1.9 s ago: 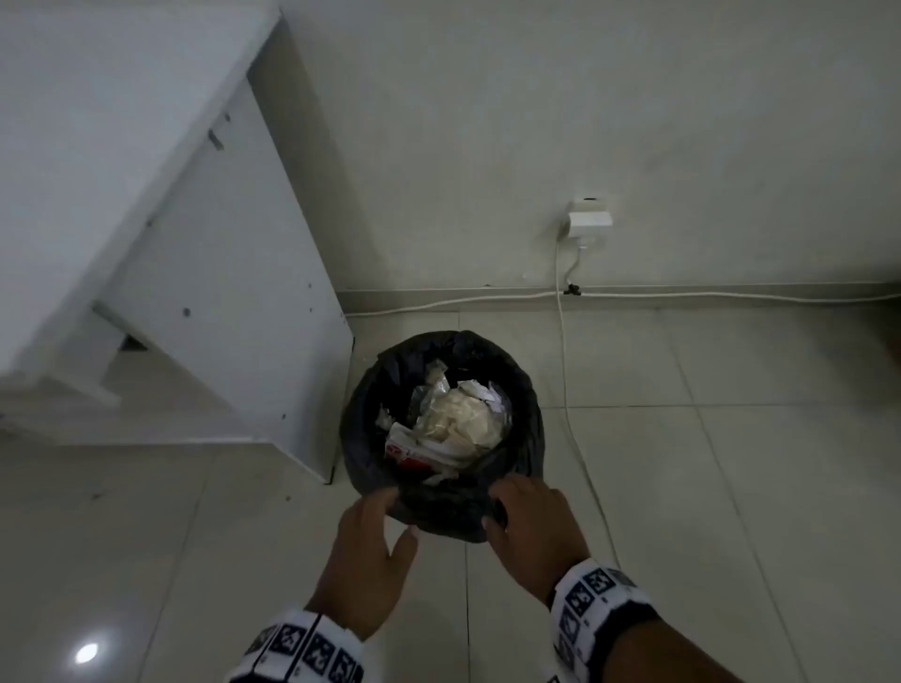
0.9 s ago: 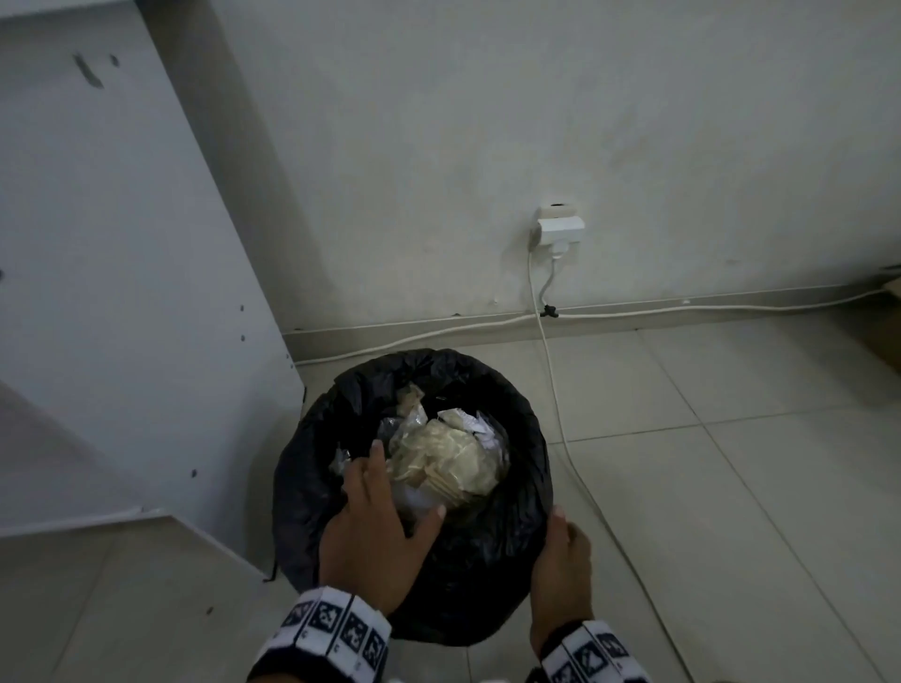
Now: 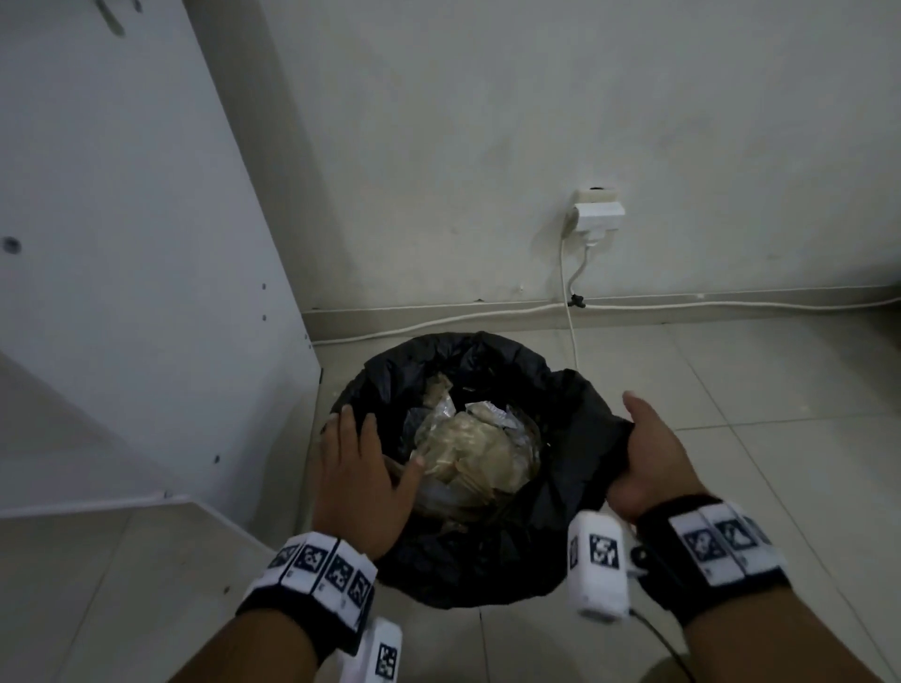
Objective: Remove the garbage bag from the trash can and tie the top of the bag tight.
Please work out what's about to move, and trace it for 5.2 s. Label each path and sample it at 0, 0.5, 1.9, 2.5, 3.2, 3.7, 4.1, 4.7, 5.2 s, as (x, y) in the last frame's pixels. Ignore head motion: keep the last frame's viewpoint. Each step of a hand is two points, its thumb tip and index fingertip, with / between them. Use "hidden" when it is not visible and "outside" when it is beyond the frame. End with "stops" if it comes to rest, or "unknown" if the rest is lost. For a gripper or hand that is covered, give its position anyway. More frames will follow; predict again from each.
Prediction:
black garbage bag with red drawstring: (476, 468) (459, 469) (467, 499) (470, 509) (461, 501) (453, 505) (461, 487) (443, 450) (438, 422)
left hand: (418, 453)/(369, 410) (419, 454)/(375, 416) (427, 489)/(401, 491) (425, 457)/(399, 487) (378, 452)/(356, 486) (388, 426)/(376, 460) (366, 416)/(368, 433) (363, 396)/(369, 418) (339, 363)/(290, 319)
right hand: (617, 392)/(579, 407) (486, 332)/(488, 340) (507, 477)/(504, 480) (483, 457)/(483, 460) (501, 406)/(492, 414) (457, 380)/(446, 388) (430, 432)/(401, 335) (394, 330)/(400, 285) (444, 391)/(439, 401)

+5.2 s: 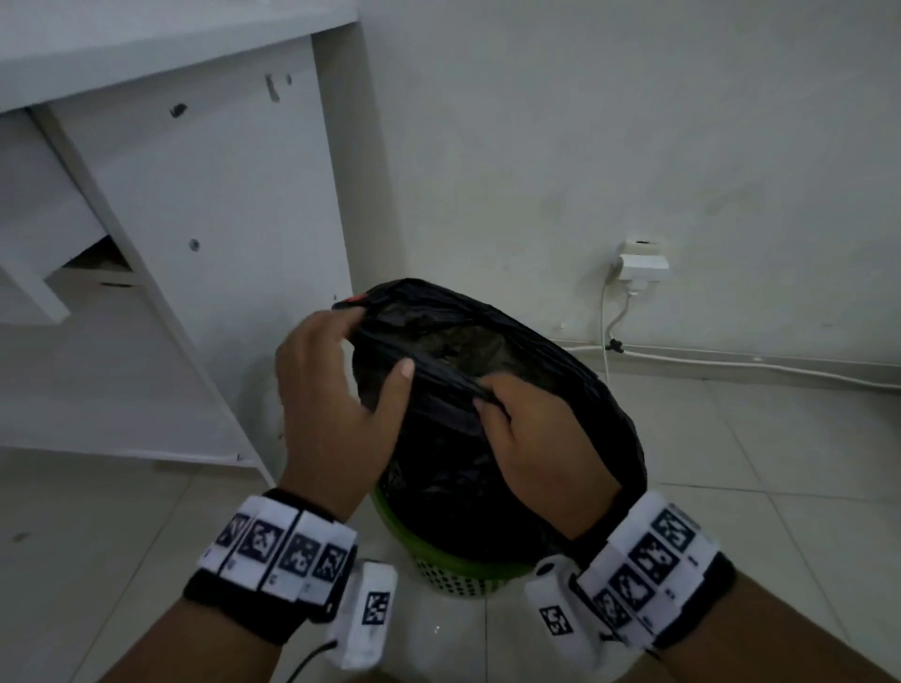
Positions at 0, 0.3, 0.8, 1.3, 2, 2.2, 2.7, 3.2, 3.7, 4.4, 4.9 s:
black garbage bag with red drawstring: (472, 430) (466, 445) (490, 428) (485, 449) (499, 457) (502, 463) (500, 472) (512, 474) (510, 474) (472, 450) (467, 455)
left hand: (403, 359)/(371, 320) (418, 379)/(415, 383) (417, 376)/(411, 305) (408, 367)/(387, 391) (501, 408)/(495, 408) (467, 408)/(479, 405) (547, 413)/(537, 373) (520, 418)/(513, 417) (536, 425)/(528, 420) (571, 417)/(575, 384) (540, 435)/(547, 420)
right hand: (483, 395)/(476, 404) (512, 406)/(508, 384) (533, 314)/(524, 327) (570, 379)/(574, 380) (568, 414)/(563, 389) (554, 455)/(547, 402) (552, 421)/(557, 415) (556, 423)/(557, 420) (557, 417)/(555, 417) (602, 375)/(582, 381) (621, 372)/(609, 383)

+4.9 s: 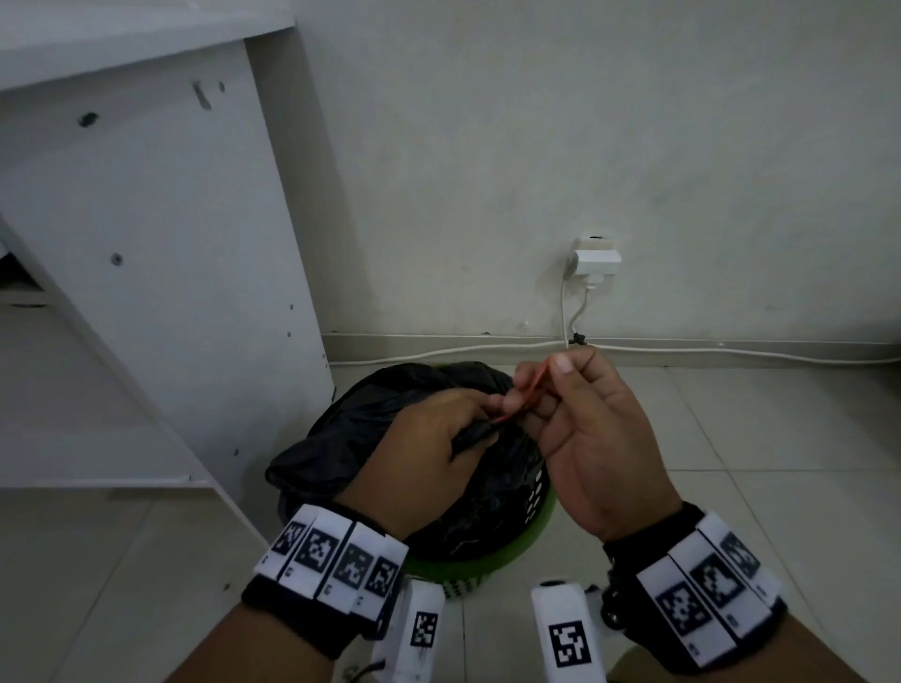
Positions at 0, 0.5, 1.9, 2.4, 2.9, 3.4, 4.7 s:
black garbage bag with red drawstring: (415, 458) (415, 466) (417, 471) (429, 474) (417, 478) (432, 479) (442, 472)
left hand: (490, 432)/(497, 416) (474, 450)/(447, 475) (467, 474)/(472, 488) (435, 451)/(428, 471) (465, 439)/(473, 461) (462, 435)/(482, 442) (365, 418)/(346, 411)
right hand: (558, 364)/(547, 376) (549, 373)/(547, 389) (536, 478)/(557, 480) (589, 464)/(608, 474) (477, 440)/(466, 415) (480, 431)/(489, 454) (514, 404)/(537, 405)

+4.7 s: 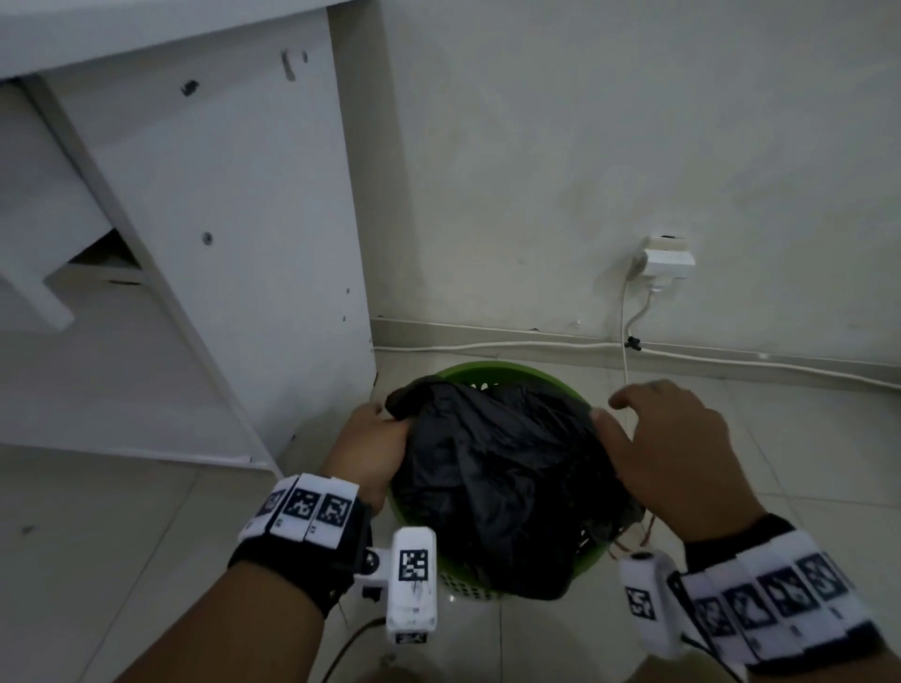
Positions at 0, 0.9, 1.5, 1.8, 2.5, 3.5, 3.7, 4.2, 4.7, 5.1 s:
black garbage bag with red drawstring: (504, 479) (481, 465) (496, 470) (504, 492) (514, 489) (517, 501) (513, 502) (517, 490) stops
left hand: (430, 416)/(405, 405) (372, 389)/(381, 386) (354, 326)/(346, 316) (342, 345)/(336, 337) (420, 444)/(399, 467) (502, 451)/(479, 472) (492, 460)/(475, 481) (473, 436)/(457, 463) (465, 418)/(450, 455) (462, 417)/(447, 453)
right hand: (594, 417)/(615, 419) (401, 455)/(416, 368) (374, 380)/(357, 377) (426, 415)/(419, 421) (534, 462)/(530, 467) (508, 467)/(503, 459) (506, 473)/(503, 469) (566, 460)/(571, 401) (572, 430)/(573, 436) (556, 431)/(546, 439)

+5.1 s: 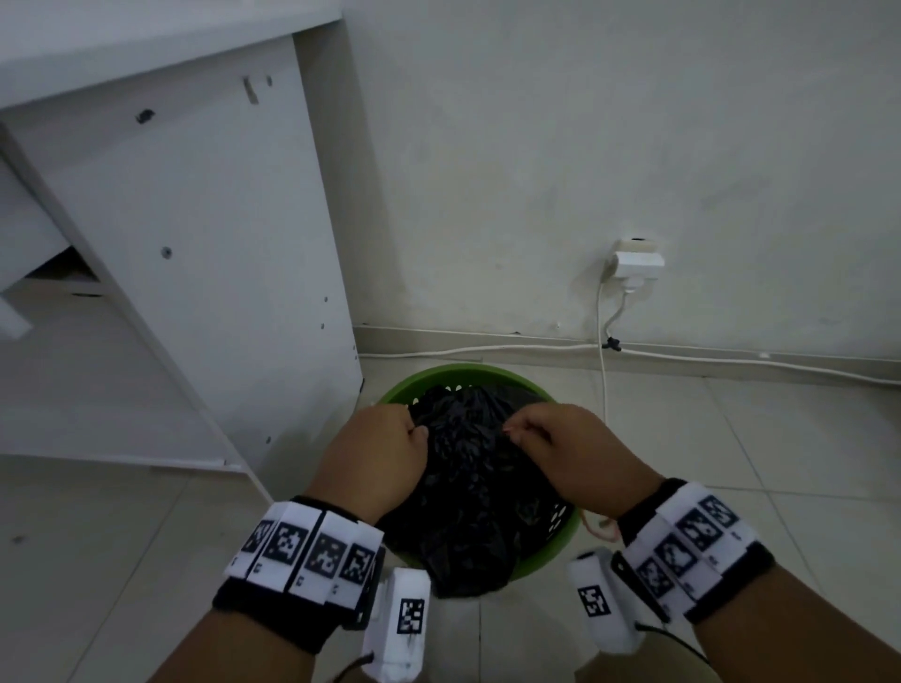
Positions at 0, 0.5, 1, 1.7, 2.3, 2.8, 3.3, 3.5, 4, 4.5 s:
black garbage bag with red drawstring: (472, 486) (487, 448) (483, 496) (488, 489) (467, 494) (464, 491) (470, 476) (467, 483) (473, 483) (474, 475)
left hand: (421, 416)/(405, 451) (454, 381)/(455, 418) (495, 433)/(500, 453) (490, 436)/(498, 439) (457, 410)/(460, 405) (456, 412)/(460, 416) (449, 390)/(449, 399) (446, 415)/(427, 438) (428, 456)/(407, 470) (408, 417)/(413, 402)
right hand: (511, 428)/(503, 436) (447, 476)/(460, 491) (493, 391)/(492, 417) (486, 411)/(500, 427) (470, 443)/(467, 418) (477, 453)/(499, 471) (544, 353)/(508, 374) (530, 359)/(544, 398) (526, 401)/(553, 440) (543, 360)/(511, 384)

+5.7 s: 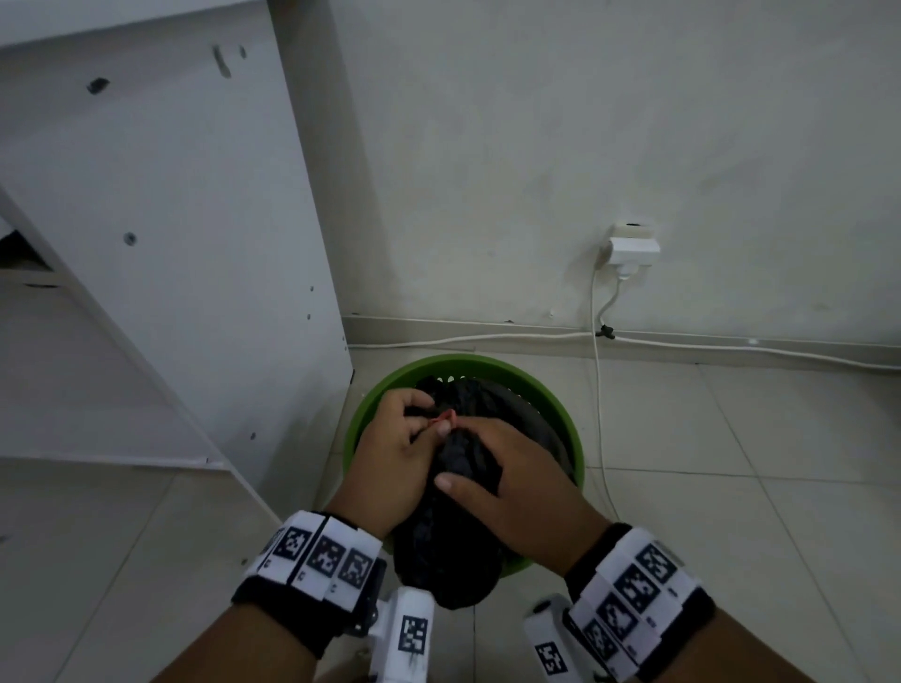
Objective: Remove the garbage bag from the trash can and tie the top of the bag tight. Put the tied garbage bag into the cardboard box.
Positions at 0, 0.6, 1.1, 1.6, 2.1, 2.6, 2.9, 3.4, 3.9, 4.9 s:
black garbage bag with red drawstring: (465, 486) (466, 478) (471, 474) (462, 470) (454, 469) (452, 461) (440, 472) (440, 483) (469, 480) hidden
left hand: (445, 418)/(437, 406) (456, 432)/(457, 412) (477, 439)/(459, 394) (455, 418)/(452, 406) (433, 425)/(426, 469) (467, 446)/(431, 483) (416, 505)/(365, 458) (437, 594)/(353, 447) (464, 584)/(371, 449) unknown
right hand: (439, 474)/(441, 430) (466, 392)/(459, 413) (479, 404)/(475, 430) (470, 486)/(460, 411) (479, 436)/(468, 442) (430, 457)/(447, 423) (423, 453)/(440, 436) (455, 430)/(450, 421) (484, 438)/(480, 416) unknown

